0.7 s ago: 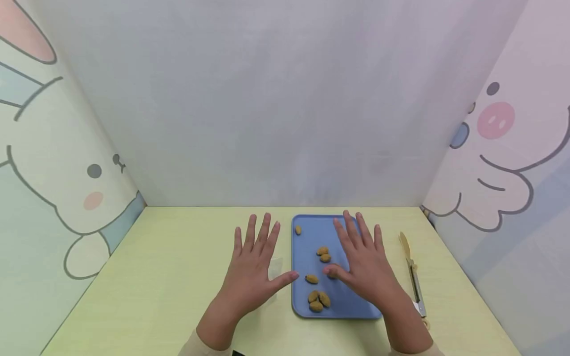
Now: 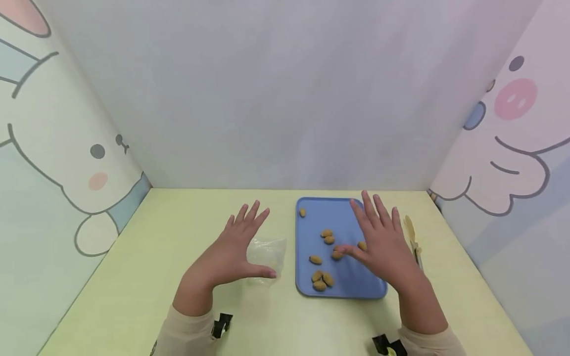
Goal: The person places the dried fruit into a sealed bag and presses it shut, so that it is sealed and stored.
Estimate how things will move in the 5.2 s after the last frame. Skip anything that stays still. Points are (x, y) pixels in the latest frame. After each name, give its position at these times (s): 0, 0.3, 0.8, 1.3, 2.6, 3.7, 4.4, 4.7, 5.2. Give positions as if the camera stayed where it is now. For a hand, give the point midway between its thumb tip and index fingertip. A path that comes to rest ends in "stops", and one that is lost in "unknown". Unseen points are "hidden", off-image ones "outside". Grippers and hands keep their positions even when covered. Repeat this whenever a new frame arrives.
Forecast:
small clear zip bag: (266, 259) (266, 259) (266, 259) (266, 259) (266, 240) stops
beige and steel tongs: (414, 247) (414, 247) (414, 247) (414, 247) (396, 256) (407, 238) (402, 229) (394, 226) (387, 233)
left hand: (271, 245) (263, 259) (261, 269) (270, 275) (268, 245) stops

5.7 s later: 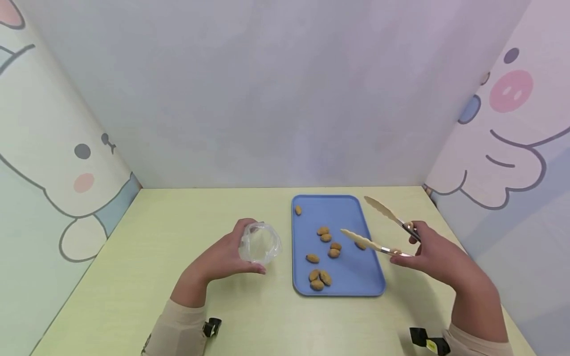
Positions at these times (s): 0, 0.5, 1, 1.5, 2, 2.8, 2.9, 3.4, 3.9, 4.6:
small clear zip bag: (260, 243) (260, 243) (260, 244) (262, 244) (260, 244) (263, 245) (263, 245) (263, 248) (266, 253) (267, 255)
beige and steel tongs: (399, 239) (400, 247) (400, 255) (397, 255) (396, 258) (396, 251) (395, 250) (390, 243) (383, 242) (358, 243)
brown almond: (361, 245) (361, 245) (361, 245) (360, 242) (360, 245) (361, 237) (360, 235) (354, 225) (344, 220) (317, 224)
left hand: (260, 250) (260, 250) (260, 249) (261, 251) (261, 251) (263, 252) (263, 253) (264, 255) (266, 260) (267, 261)
right hand: (404, 250) (410, 261) (410, 267) (406, 268) (403, 269) (403, 260) (402, 261) (399, 258) (389, 254) (364, 257)

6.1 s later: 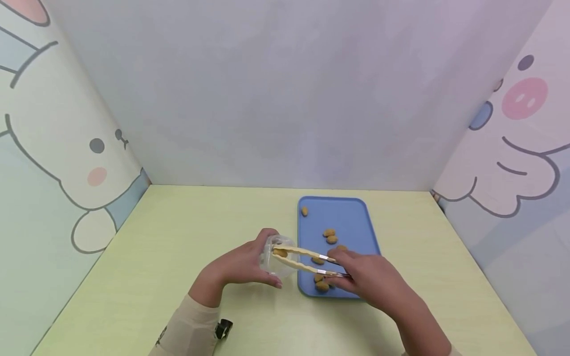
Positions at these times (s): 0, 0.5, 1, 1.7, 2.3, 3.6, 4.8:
beige and steel tongs: (324, 265) (325, 266) (339, 255) (373, 243) (385, 239) (379, 259) (381, 262)
brown almond: (281, 252) (276, 266) hidden hidden hidden hidden hidden
right hand: (329, 277) (329, 277) (345, 266) (376, 253) (391, 252) (384, 266) (389, 281)

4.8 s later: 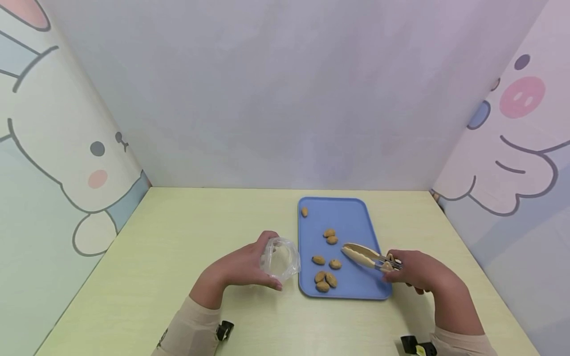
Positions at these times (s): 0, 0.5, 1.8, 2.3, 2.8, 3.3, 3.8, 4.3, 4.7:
beige and steel tongs: (381, 262) (380, 261) (372, 244) (353, 247) (337, 257) (327, 264) (326, 265) (346, 253) (362, 245)
brown almond: (348, 248) (348, 247) (332, 225) (311, 231) (295, 245) (284, 255) hidden hidden hidden
right hand: (390, 280) (387, 273) (374, 255) (361, 261) (343, 267) (331, 276) (332, 275) (351, 263) (366, 255)

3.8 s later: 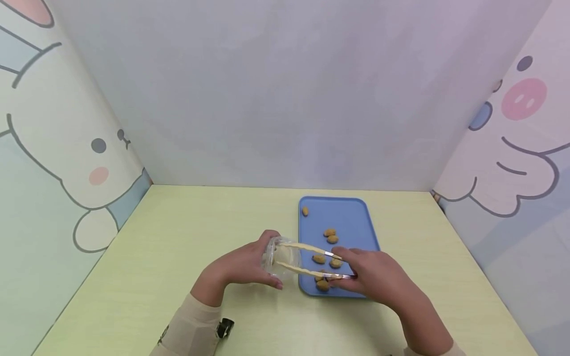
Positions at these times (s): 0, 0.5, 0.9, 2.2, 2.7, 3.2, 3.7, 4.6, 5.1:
beige and steel tongs: (326, 264) (346, 253) (363, 244) (373, 264) (373, 267) (372, 269) (372, 268) (370, 257) (367, 248)
brown almond: (336, 263) (336, 263) (336, 263) (336, 263) (336, 263) (337, 260) (338, 259) (335, 242) (328, 230)
right hand: (332, 274) (351, 262) (366, 255) (381, 271) (380, 275) (379, 276) (380, 276) (378, 272) (374, 264)

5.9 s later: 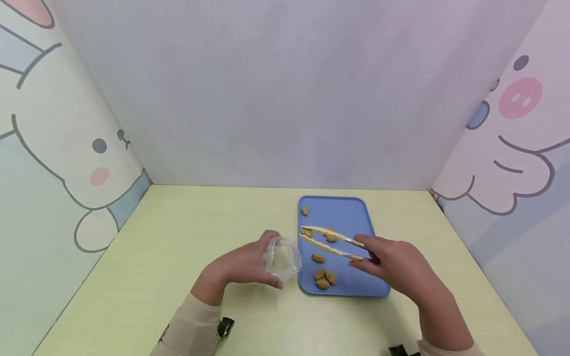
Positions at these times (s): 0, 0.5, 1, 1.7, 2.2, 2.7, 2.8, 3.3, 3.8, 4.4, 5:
beige and steel tongs: (349, 247) (337, 257) (327, 264) (337, 257) (358, 242) (366, 249) (366, 250) (363, 253) (363, 254) (365, 253) (368, 247)
brown almond: (307, 232) (292, 245) (290, 254) hidden hidden hidden hidden hidden hidden hidden hidden
brown almond: (332, 238) (332, 238) (332, 238) (332, 238) (332, 238) (332, 238) (332, 238) (332, 238) (333, 236) (338, 236) (339, 229)
right hand: (357, 262) (341, 267) (334, 274) (342, 270) (366, 259) (375, 258) (375, 261) (370, 265) (369, 269) (374, 271) (376, 265)

